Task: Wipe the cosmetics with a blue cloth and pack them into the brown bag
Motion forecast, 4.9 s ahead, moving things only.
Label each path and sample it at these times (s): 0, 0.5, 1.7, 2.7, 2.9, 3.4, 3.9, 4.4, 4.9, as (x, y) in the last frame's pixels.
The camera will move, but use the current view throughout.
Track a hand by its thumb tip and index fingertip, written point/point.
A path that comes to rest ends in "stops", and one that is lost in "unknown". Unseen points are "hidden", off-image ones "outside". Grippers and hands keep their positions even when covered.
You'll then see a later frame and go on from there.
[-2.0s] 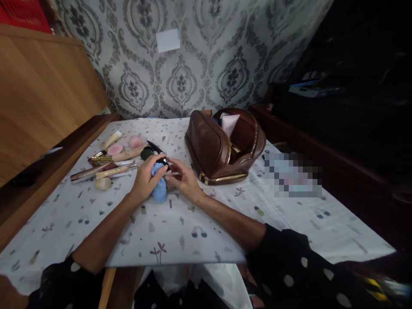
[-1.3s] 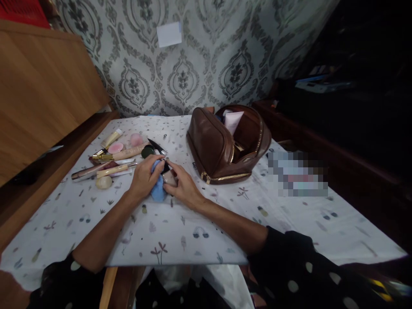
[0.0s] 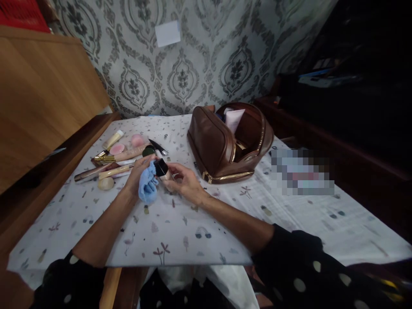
blue cloth: (148, 184) (159, 192) (196, 184) (221, 211) (220, 212) (219, 212) (218, 213) (217, 212) (216, 155)
foundation bottle with black cap: (165, 173) (174, 158) (220, 150) (255, 137) (251, 142) (251, 148) (250, 146) hidden hidden
left hand: (159, 155)/(158, 163) (174, 177)/(172, 165) (210, 165)/(206, 153) (238, 184)/(245, 166) (238, 185)/(245, 165) (238, 185)/(244, 164) (235, 186)/(243, 165) (235, 185)/(243, 164) (230, 132)/(236, 123)
right hand: (163, 181)/(162, 167) (169, 169)/(177, 157) (216, 147)/(220, 128) (244, 137)/(251, 125) (242, 146)/(247, 134) (249, 151)/(252, 144) (251, 148)/(250, 142) (242, 151)/(250, 147) (245, 149)/(248, 146)

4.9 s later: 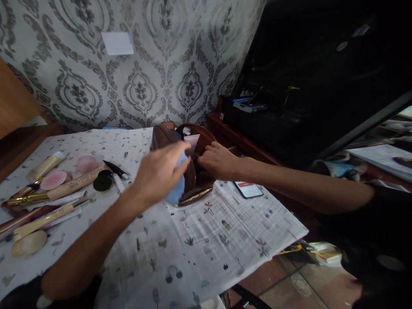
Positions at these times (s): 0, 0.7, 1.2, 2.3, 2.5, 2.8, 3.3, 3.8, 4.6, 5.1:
blue cloth: (177, 185) (172, 167) (163, 170) (166, 171) (172, 169) (166, 175) (157, 235) (157, 232) (153, 241) (137, 234)
left hand: (187, 161)/(192, 150) (193, 152)/(196, 155) (186, 156)/(189, 158) (191, 151)/(191, 153) (191, 145)/(193, 145) (174, 149)/(178, 149) (163, 217)/(172, 214) (163, 219)/(172, 218) (162, 219)/(171, 214) (142, 208)/(146, 200)
right hand: (203, 170)/(205, 167) (203, 175)/(207, 168) (207, 172)/(206, 167) (206, 162)/(195, 159) (207, 163)/(194, 155) (211, 146)/(207, 152) (218, 184)/(210, 184) (220, 192)/(210, 186) (189, 210)/(175, 207) (144, 218)/(141, 193)

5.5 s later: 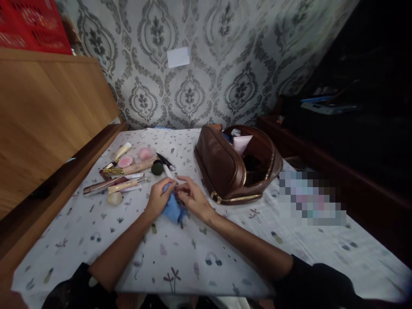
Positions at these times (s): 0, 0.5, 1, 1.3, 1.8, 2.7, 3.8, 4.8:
blue cloth: (173, 207) (173, 204) (174, 213) (183, 210) (197, 226) (165, 203) (164, 201) (163, 209)
beige makeup tube with silver cap: (125, 185) (125, 185) (125, 185) (125, 185) (130, 189) hidden (176, 190) (176, 191)
left hand: (175, 182)/(177, 186) (167, 184)/(167, 178) (177, 197)/(182, 193) (196, 233)/(199, 226) (197, 226)/(199, 217) (160, 184)/(164, 178) (161, 178)/(162, 177) (168, 181)/(168, 190)
right hand: (178, 192)/(174, 178) (173, 183)/(171, 176) (168, 182)/(167, 176) (143, 190)/(135, 183) (144, 189)/(145, 187) (158, 183)/(157, 185) (188, 187)/(185, 188) (186, 188)/(186, 181)

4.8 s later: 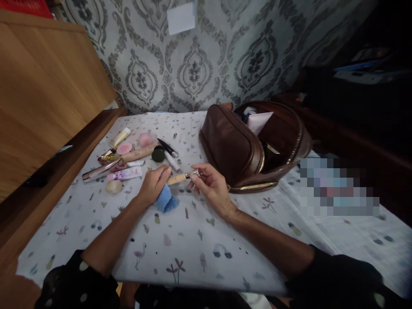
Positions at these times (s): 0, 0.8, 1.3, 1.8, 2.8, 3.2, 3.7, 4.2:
beige makeup tube with silver cap: (180, 179) (189, 189) (187, 188) (185, 182) (180, 180) stops
left hand: (170, 168)/(170, 178) (171, 166)/(178, 165) (174, 169)/(176, 169) (173, 168)/(170, 175) (168, 163)/(170, 167) stops
right hand: (190, 175)/(191, 168) (180, 186)/(186, 193) (182, 186)/(179, 188) (181, 191)/(182, 179) (186, 181)/(185, 174) (185, 185)/(187, 178) (184, 188)/(182, 182) (182, 186)/(180, 190)

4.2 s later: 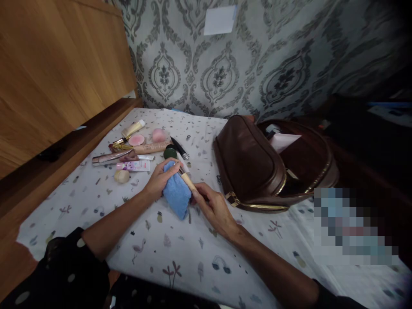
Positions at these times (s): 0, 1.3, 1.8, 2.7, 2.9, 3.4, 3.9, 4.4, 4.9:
blue cloth: (176, 193) (177, 199) (178, 200) (180, 202) (177, 201) (179, 206) (175, 219) (175, 220) (178, 214)
beige makeup tube with silver cap: (189, 182) (186, 186) (188, 187) (189, 182) (187, 182) (189, 184) (191, 194) (195, 196) (203, 188)
left hand: (183, 164)/(181, 167) (189, 170)/(184, 174) (189, 171)/(186, 174) (192, 180)/(192, 173) (187, 171)/(188, 174) (194, 184)/(196, 183) (197, 184)/(190, 201) (200, 199)/(192, 208) (196, 189)/(194, 190)
right hand: (192, 190)/(188, 193) (190, 207)/(185, 198) (189, 201)/(190, 195) (190, 194)/(187, 194) (190, 194)/(186, 193) (191, 192)/(191, 205) (200, 189)/(198, 175) (204, 187)/(205, 188) (229, 180)/(228, 181)

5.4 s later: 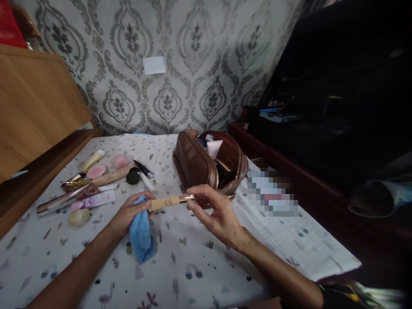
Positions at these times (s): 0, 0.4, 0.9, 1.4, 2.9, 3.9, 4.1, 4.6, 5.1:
beige makeup tube with silver cap: (169, 202) (222, 170) (238, 154) (240, 145) (229, 151) (224, 152) stops
left hand: (154, 201)/(152, 203) (156, 203)/(155, 206) (157, 206)/(158, 208) (158, 207)/(159, 211) (161, 212)/(162, 215) (162, 212)/(163, 216) (161, 213)/(163, 216) (162, 213)/(163, 216) (161, 207)/(160, 211)
right hand: (189, 201)/(187, 194) (246, 163)/(242, 151) (264, 140)/(259, 126) (252, 134)/(244, 124) (229, 138)/(223, 135) (221, 142)/(222, 141) (222, 143)/(220, 139) (223, 140)/(219, 135) (223, 143)/(221, 139)

